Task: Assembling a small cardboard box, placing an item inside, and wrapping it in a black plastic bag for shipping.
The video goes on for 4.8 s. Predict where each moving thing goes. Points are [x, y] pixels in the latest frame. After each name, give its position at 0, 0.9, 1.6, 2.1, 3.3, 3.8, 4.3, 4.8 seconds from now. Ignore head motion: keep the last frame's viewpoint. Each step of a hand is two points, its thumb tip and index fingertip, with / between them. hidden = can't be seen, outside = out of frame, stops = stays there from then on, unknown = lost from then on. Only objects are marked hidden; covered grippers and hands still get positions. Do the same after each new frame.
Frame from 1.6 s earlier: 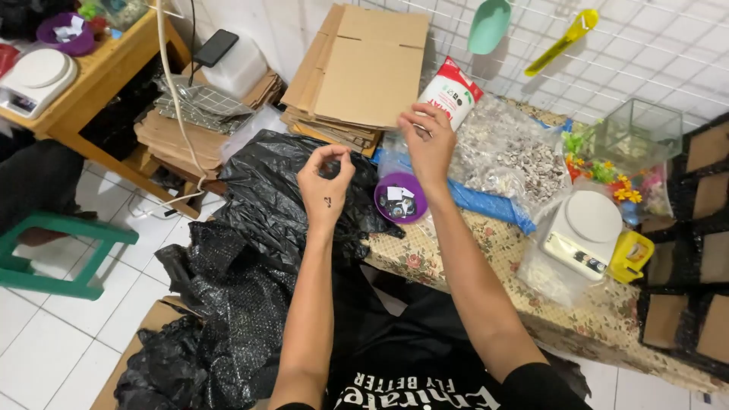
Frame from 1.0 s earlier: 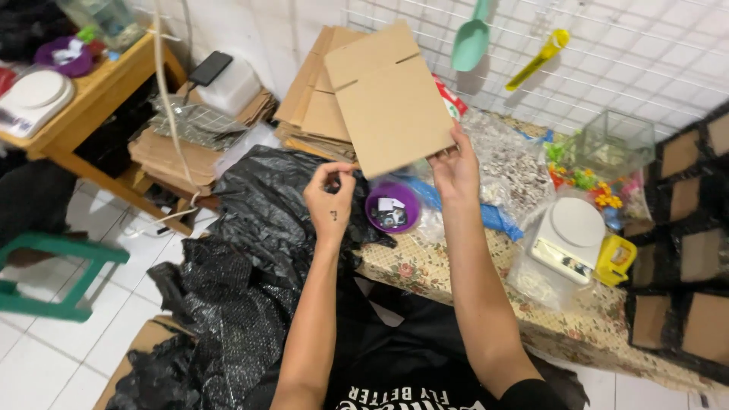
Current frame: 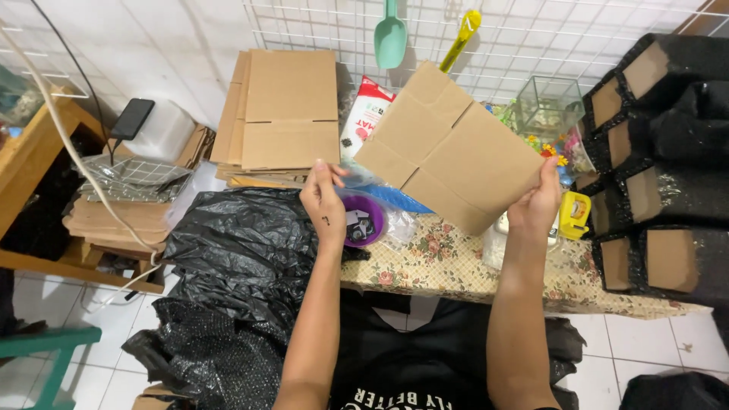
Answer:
small brown cardboard box: [448, 149] [478, 158] [483, 162] [497, 200] [453, 136] [462, 142] [469, 143] [469, 147]
left hand: [318, 160]/[344, 175] [392, 166]/[400, 162] [420, 165]/[436, 146] [481, 185]/[479, 148] [405, 144]/[385, 124] [417, 138]/[408, 101] [421, 151]/[432, 114] [423, 161]/[443, 125]
right hand: [557, 159]/[540, 161] [554, 157]/[569, 143] [537, 157]/[541, 145] [561, 155]/[545, 141] [535, 159]/[530, 137] [525, 150]/[520, 132] [523, 135]/[520, 113] [498, 137]/[507, 119]

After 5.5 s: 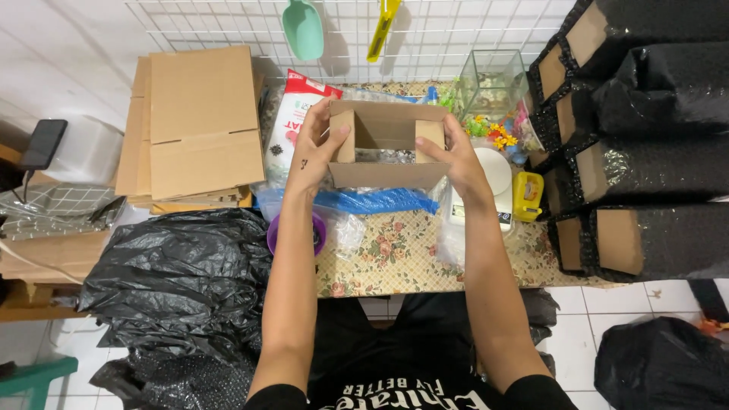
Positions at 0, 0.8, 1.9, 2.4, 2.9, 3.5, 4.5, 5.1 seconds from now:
small brown cardboard box: [387, 145] [392, 143] [392, 151] [396, 144] [362, 99] [382, 111] [405, 109] [403, 123]
left hand: [351, 126]/[334, 92] [317, 133]/[340, 114] [405, 198]/[414, 143] [407, 184]/[415, 114] [326, 110]/[320, 101] [383, 156]/[329, 128] [410, 133]/[403, 95] [327, 114]/[319, 95]
right hand: [407, 146]/[422, 111] [469, 135]/[462, 117] [434, 139]/[438, 126] [466, 152]/[451, 135] [464, 147]/[455, 123] [457, 141]/[453, 127] [435, 120]/[473, 91] [461, 134]/[473, 113]

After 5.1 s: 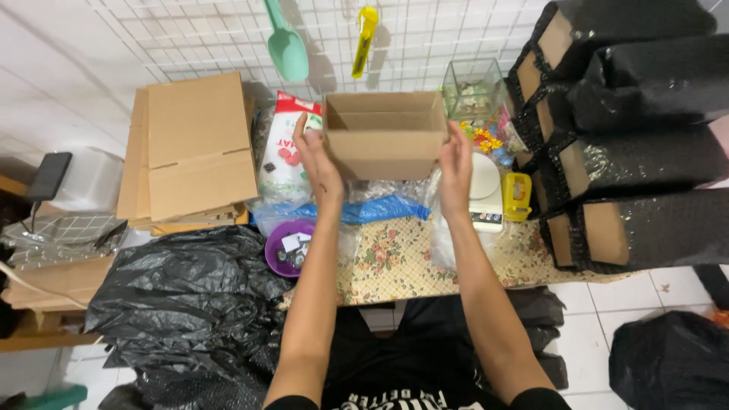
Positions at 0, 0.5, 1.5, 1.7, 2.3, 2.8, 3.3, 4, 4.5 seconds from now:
small brown cardboard box: [385, 134] [389, 160] [381, 170] [382, 167] [387, 160] [380, 163] [373, 155] [364, 151] [367, 152]
left hand: [311, 131]/[304, 113] [314, 165]/[317, 136] [331, 184]/[330, 147] [350, 182]/[367, 170] [413, 196]/[415, 184] [409, 208]/[404, 210] [359, 172]/[352, 121] [377, 186]/[373, 150] [372, 180]/[378, 151]
right hand: [441, 141]/[452, 121] [471, 149]/[456, 131] [414, 163]/[426, 145] [421, 154]/[428, 143] [448, 141]/[444, 147] [418, 154]/[421, 151] [405, 174]/[411, 147] [385, 179]/[390, 147] [378, 190]/[383, 154]

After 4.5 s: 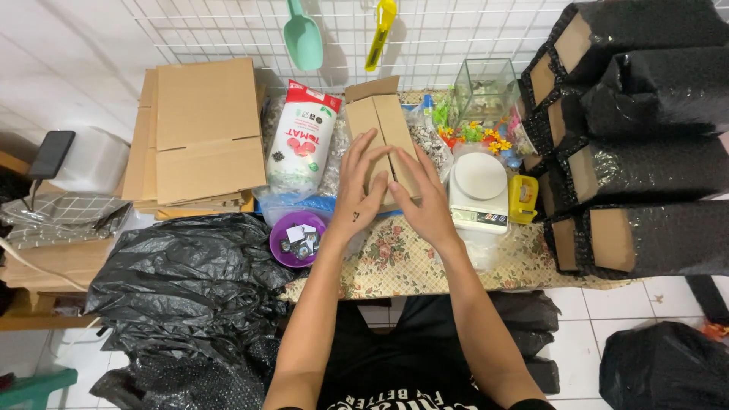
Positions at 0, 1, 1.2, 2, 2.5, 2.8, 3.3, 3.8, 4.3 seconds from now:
small brown cardboard box: [380, 145] [390, 152] [393, 153] [389, 161] [382, 165] [385, 162] [394, 148] [423, 202] [423, 202]
left hand: [384, 173]/[392, 144] [374, 124]/[349, 87] [362, 131]/[361, 96] [380, 130]/[372, 125] [358, 141]/[379, 127] [370, 138]/[369, 122] [367, 147]/[350, 137] [406, 184]/[390, 168] [414, 163]/[400, 134]
right hand: [390, 183]/[397, 147] [443, 165]/[433, 151] [443, 165]/[436, 147] [419, 168]/[418, 144] [384, 206]/[387, 163] [406, 182]/[429, 155] [436, 155]/[466, 125] [435, 129]/[423, 133] [417, 181]/[412, 141]

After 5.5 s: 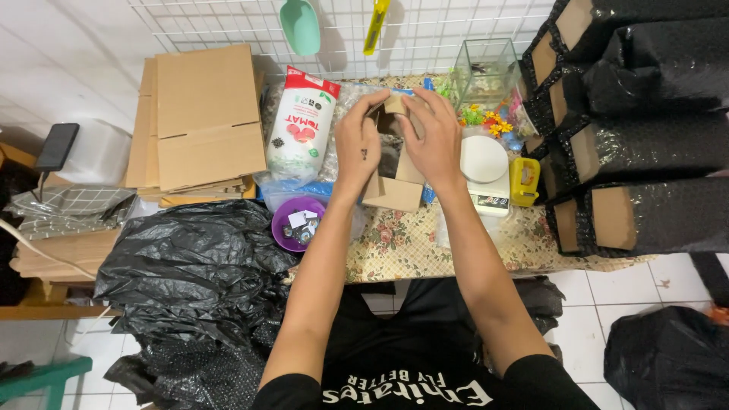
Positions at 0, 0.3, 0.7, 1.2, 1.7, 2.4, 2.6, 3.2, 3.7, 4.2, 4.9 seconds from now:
small brown cardboard box: [395, 154] [393, 153] [395, 154] [395, 151] [394, 154] [393, 156] [395, 157] [392, 160] [380, 165] [374, 139] [379, 151]
left hand: [360, 125]/[389, 93] [361, 122]/[383, 106] [369, 120]/[393, 117] [387, 121]/[388, 120] [388, 126]/[374, 81] [363, 113]/[363, 87] [368, 114]/[367, 89] [363, 131]/[353, 104] [345, 137]/[327, 106] [374, 164]/[395, 169] [353, 138]/[324, 108]
right hand: [399, 115]/[404, 100] [399, 110]/[401, 98] [404, 106]/[404, 97] [410, 118]/[427, 81] [412, 118]/[422, 93] [406, 115]/[415, 91] [408, 114]/[417, 91] [409, 138]/[411, 108] [398, 150]/[401, 119] [437, 141]/[417, 115] [417, 124]/[411, 117]

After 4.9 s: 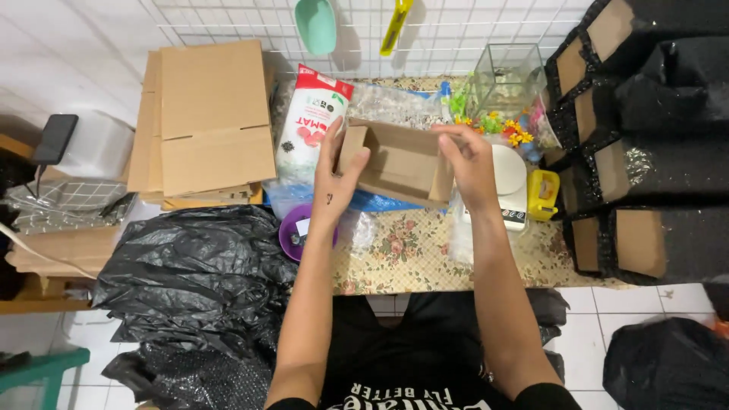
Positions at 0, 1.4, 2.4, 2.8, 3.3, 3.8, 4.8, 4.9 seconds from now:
small brown cardboard box: [396, 163] [412, 169] [405, 165] [395, 161] [388, 156] [398, 148] [411, 106] [411, 106]
left hand: [370, 150]/[340, 115] [364, 154]/[375, 152] [412, 198]/[403, 117] [422, 200]/[412, 147] [397, 209]/[422, 191] [393, 197]/[413, 170] [345, 178]/[354, 166] [321, 191]/[329, 180]
right hand: [439, 136]/[433, 127] [457, 158]/[461, 141] [412, 130]/[412, 128] [406, 111]/[412, 122] [407, 114]/[409, 114] [451, 143]/[491, 103] [420, 157]/[412, 152] [384, 167]/[373, 164]

